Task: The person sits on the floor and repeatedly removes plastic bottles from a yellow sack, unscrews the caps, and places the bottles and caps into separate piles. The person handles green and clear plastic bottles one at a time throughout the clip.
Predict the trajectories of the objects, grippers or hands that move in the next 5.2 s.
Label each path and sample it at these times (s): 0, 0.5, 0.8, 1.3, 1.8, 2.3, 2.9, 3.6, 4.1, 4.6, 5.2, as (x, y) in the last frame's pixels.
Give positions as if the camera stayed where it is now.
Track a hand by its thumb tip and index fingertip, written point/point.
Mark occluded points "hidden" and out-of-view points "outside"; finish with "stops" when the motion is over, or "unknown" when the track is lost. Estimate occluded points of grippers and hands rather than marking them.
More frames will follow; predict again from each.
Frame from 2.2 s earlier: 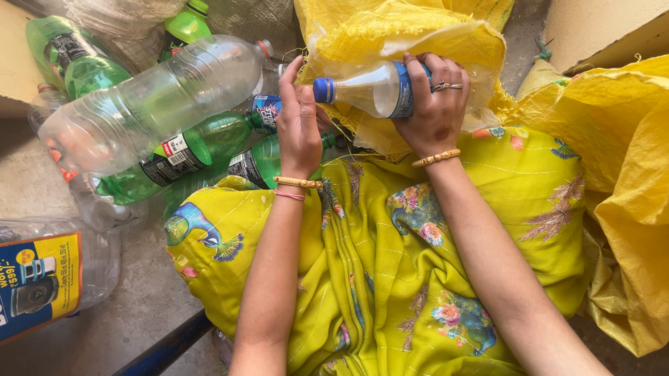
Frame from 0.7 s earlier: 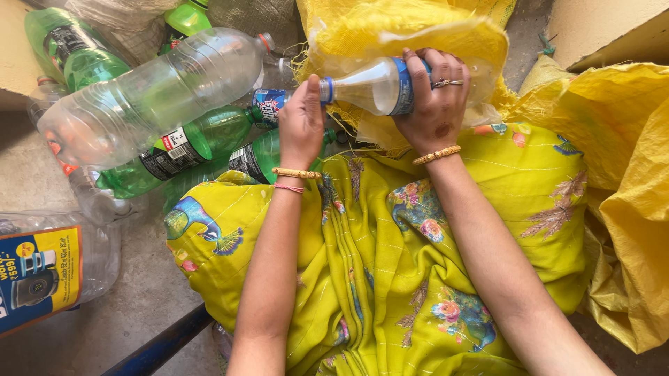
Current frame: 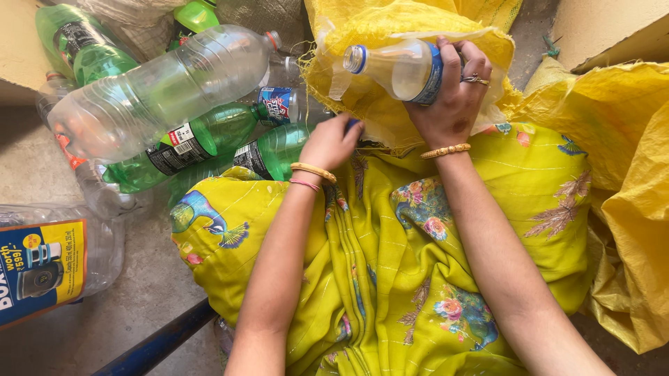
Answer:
small clear bottle with blue label: (423, 73) (394, 94) (325, 84) (260, 85) (256, 112) (227, 120) (228, 116) (245, 122) stops
yellow woven sack with frayed opening: (410, 42) (410, 42) (410, 42) (408, 48) (410, 48) (411, 45) (413, 43) (414, 39) (412, 24) (419, 18) (420, 4)
large clear plastic bottle: (165, 94) (165, 94) (165, 94) (165, 94) (165, 94) (156, 90) (171, 76) (193, 75) stops
left hand: (362, 122)/(352, 124) (397, 132)/(353, 65) (340, 94)/(295, 72) (265, 124)/(227, 68) (287, 115)/(281, 72) (252, 104)/(247, 78) (262, 118)/(251, 68) (356, 107)/(363, 87) (371, 109)/(370, 64) (384, 72)/(386, 43) (402, 64)/(391, 49)
right hand: (402, 82)/(443, 38) (378, 126)/(414, 70) (365, 123)/(379, 84) (388, 104)/(404, 68) (402, 97)/(411, 82) (422, 103)/(428, 78) (411, 103)/(424, 77) (429, 101)/(439, 54) (446, 73)/(444, 40) (467, 43)/(434, 37) (450, 39)/(435, 16)

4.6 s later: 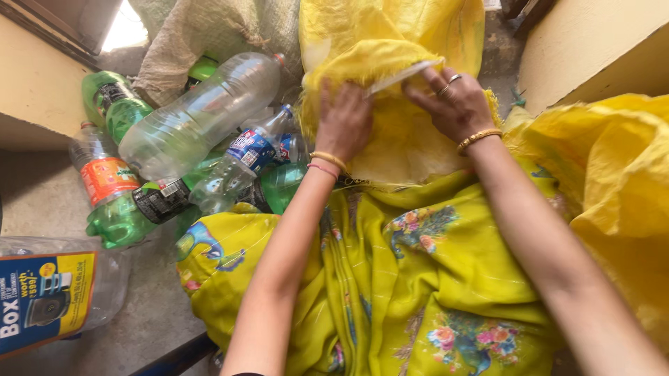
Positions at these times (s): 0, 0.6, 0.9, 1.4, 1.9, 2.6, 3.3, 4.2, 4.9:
yellow woven sack with frayed opening: (393, 71) (397, 61) (400, 58) (402, 51) (403, 56) (393, 64) (409, 61) stops
clear plastic jar with pink label: hidden hidden hidden hidden hidden (373, 123) (388, 128) (420, 144) (404, 136)
white jar lid: hidden hidden hidden hidden hidden (358, 140) (334, 143) (403, 143) (378, 114)
left hand: (368, 114)/(369, 91) (386, 108)/(376, 96) (390, 108)/(375, 75) (382, 85)/(393, 69) (383, 96)/(390, 82) (368, 156)/(347, 107) (355, 157)/(317, 109) (417, 167)/(433, 124) (396, 104)/(369, 82)
right hand: (436, 91)/(408, 86) (425, 88)/(410, 70) (427, 94)/(406, 66) (415, 109)/(414, 67) (411, 111)/(411, 62) (418, 119)/(415, 79) (472, 81)/(491, 80) (408, 178)/(421, 106) (377, 169)/(423, 104)

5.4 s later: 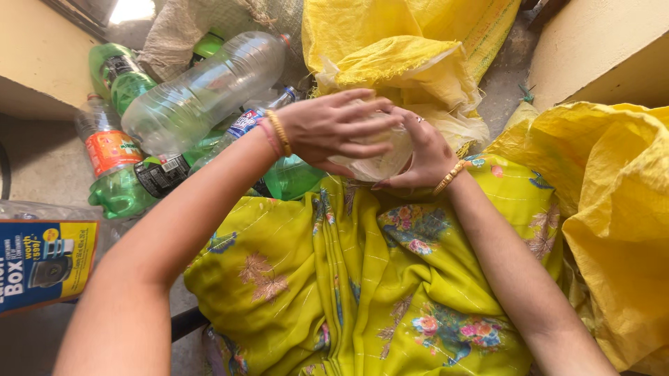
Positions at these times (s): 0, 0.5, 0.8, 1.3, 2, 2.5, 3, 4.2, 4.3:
clear plastic jar with pink label: (385, 151) (385, 136) (381, 125) (414, 136) (416, 130) (406, 130) (409, 132) (389, 135) (391, 131)
white jar lid: (368, 136) (366, 116) (365, 91) (414, 112) (419, 106) (396, 92) (403, 106) (365, 103) (370, 94)
left hand: (349, 175)/(388, 145) (377, 132)/(393, 94) (386, 83)/(380, 65) (438, 138)/(452, 104) (439, 117)/(443, 87) (423, 81)/(406, 70) (424, 122)/(439, 84) (387, 110)/(392, 77) (395, 93)/(400, 68)
right hand: (381, 181)/(388, 109) (374, 167)/(396, 103) (352, 148)/(401, 97) (404, 160)/(443, 63) (392, 142)/(439, 82) (380, 136)/(422, 81) (398, 143)/(425, 73) (389, 157)/(386, 71) (382, 151)/(394, 68)

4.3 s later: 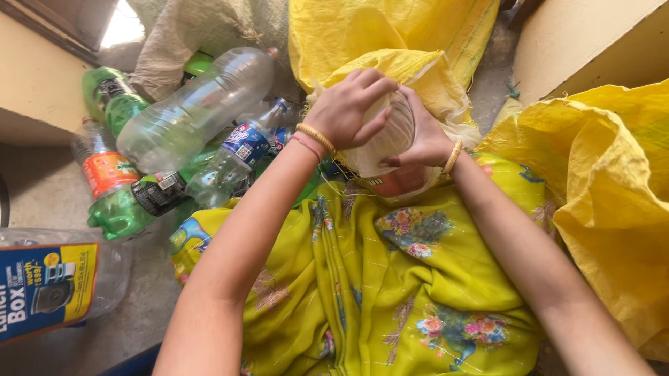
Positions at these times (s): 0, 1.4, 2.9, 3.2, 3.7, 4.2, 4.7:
white jar lid: (368, 113) (369, 105) (372, 112) (374, 122) (375, 100) (389, 110) (385, 95)
left hand: (392, 110)/(395, 87) (394, 98)/(379, 87) (400, 96)/(370, 84) (405, 123)/(391, 97) (396, 83)/(372, 81) (417, 121)/(416, 91) (425, 88)/(382, 51)
right hand: (384, 165)/(391, 84) (354, 153)/(403, 100) (370, 169)/(411, 106) (374, 169)/(398, 96) (352, 143)/(403, 106) (378, 156)/(410, 82) (366, 142)/(413, 86)

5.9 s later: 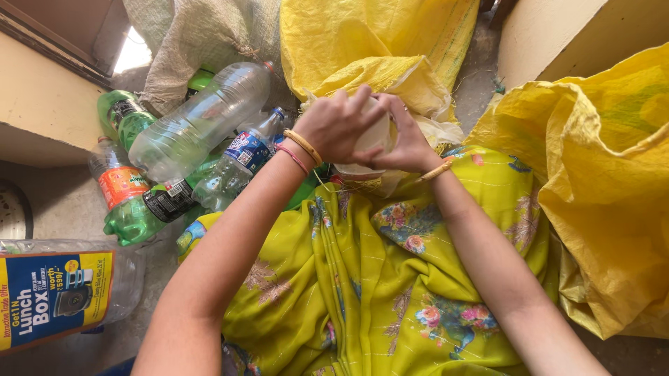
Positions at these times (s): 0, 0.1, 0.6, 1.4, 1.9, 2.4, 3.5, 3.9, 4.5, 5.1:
clear plastic jar with pink label: (368, 146) (370, 149) (380, 143) (381, 137) (378, 130) (383, 128) (376, 124) (374, 129) (377, 125) (376, 122)
white jar lid: (361, 125) (363, 121) (357, 122) (364, 109) (364, 101) (365, 95) (358, 100) stops
left hand: (385, 151)/(381, 102) (392, 131)/(374, 89) (380, 133)/(371, 90) (368, 148)/(401, 99) (384, 128)/(399, 66) (401, 92)/(352, 75) (333, 122)/(377, 89) (387, 124)/(374, 65) (394, 98)/(360, 71) (375, 122)/(336, 80)
right hand: (362, 160)/(374, 96) (360, 155)/(382, 99) (380, 163)/(400, 86) (362, 146)/(397, 82) (359, 144)/(392, 83) (355, 144)/(395, 83) (358, 143)/(393, 81) (357, 148)/(390, 85) (360, 141)/(396, 81) (359, 145)/(396, 82)

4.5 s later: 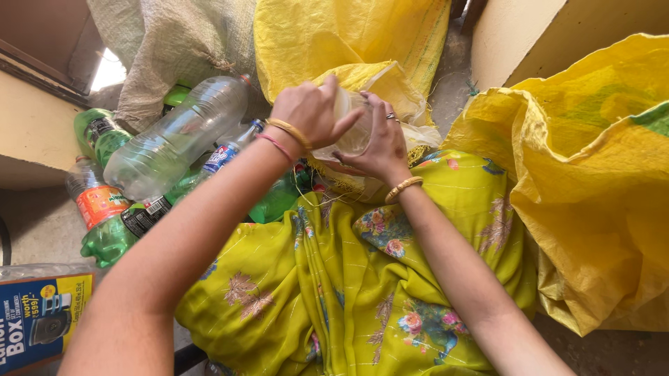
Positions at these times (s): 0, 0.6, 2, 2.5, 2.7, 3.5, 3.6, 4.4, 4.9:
clear plastic jar with pink label: (350, 138) (349, 134) (350, 132) (350, 137) (349, 136) (373, 112) (372, 112) (326, 129) (300, 144)
white jar lid: (331, 111) (329, 110) (334, 109) (328, 119) (326, 119) (321, 161) hidden hidden hidden
left hand: (363, 111)/(329, 86) (346, 135)/(306, 95) (314, 149)/(342, 77) (330, 158)/(341, 76) (324, 154)/(325, 91) (340, 176)/(305, 138) (344, 173)/(305, 143) (304, 160)/(299, 143) (292, 176)/(287, 136)
right hand: (335, 154)/(365, 94) (334, 158)/(365, 95) (337, 154)/(371, 91) (332, 160)/(364, 97) (332, 160)/(363, 98) (361, 126)/(421, 88) (363, 125)/(423, 90) (353, 136)/(365, 116) (331, 161)/(346, 129)

